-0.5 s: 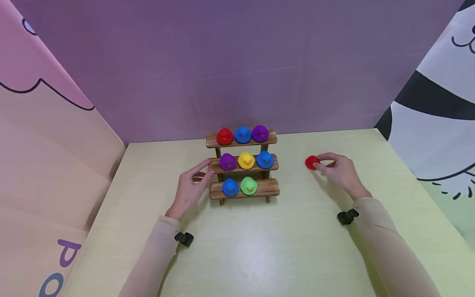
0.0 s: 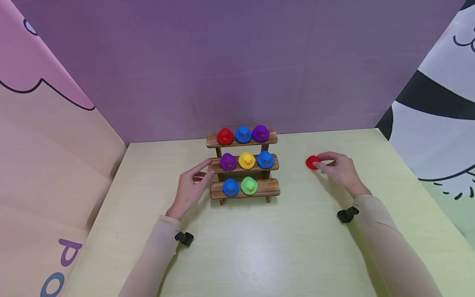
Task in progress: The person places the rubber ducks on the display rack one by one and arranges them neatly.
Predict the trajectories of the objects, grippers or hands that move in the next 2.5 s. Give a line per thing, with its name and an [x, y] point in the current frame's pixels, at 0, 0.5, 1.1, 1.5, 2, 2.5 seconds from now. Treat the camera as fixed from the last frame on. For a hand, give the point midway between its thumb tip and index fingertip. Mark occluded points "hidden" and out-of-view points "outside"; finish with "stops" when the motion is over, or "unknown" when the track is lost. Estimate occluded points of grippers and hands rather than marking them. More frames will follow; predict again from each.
red rubber duck: [313, 163] [313, 165] [301, 173] [289, 179] [271, 185] [268, 185]
right hand: [321, 160] [321, 162] [312, 171] [299, 178] [282, 183] [278, 184]

